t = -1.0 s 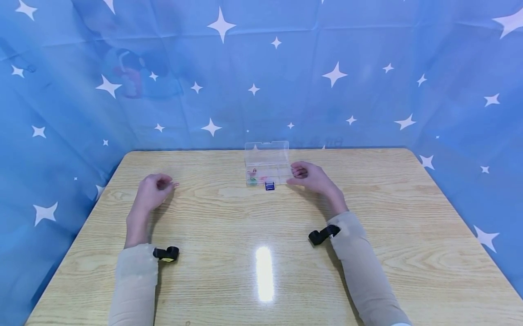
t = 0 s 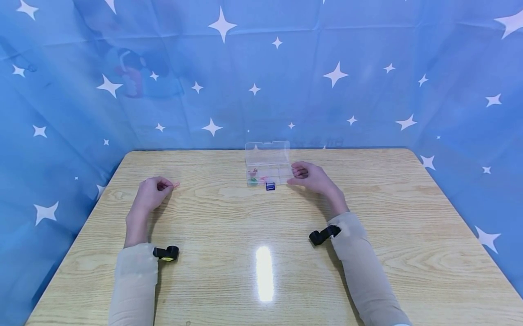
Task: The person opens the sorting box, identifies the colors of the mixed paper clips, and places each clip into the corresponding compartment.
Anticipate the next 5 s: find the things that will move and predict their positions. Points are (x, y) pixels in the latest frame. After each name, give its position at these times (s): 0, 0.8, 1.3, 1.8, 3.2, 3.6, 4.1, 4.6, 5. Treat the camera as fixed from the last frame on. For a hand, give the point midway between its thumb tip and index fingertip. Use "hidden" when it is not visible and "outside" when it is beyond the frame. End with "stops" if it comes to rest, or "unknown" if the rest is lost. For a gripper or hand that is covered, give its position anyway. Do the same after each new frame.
pink paper clip: (176, 185) (190, 182) (204, 175) (214, 170) (251, 165) (262, 169) (265, 172) (265, 177) hidden
left hand: (177, 187) (193, 180) (209, 176) (219, 172) (256, 166) (266, 170) (268, 173) stops

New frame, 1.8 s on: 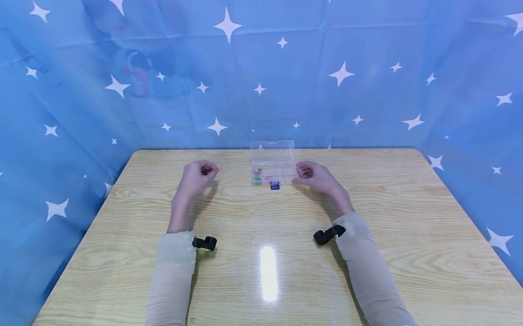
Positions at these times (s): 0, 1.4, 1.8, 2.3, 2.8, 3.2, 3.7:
pink paper clip: (219, 169) (256, 164) (266, 168) (269, 172) (270, 176) hidden hidden
left hand: (224, 171) (261, 166) (270, 170) (273, 173) stops

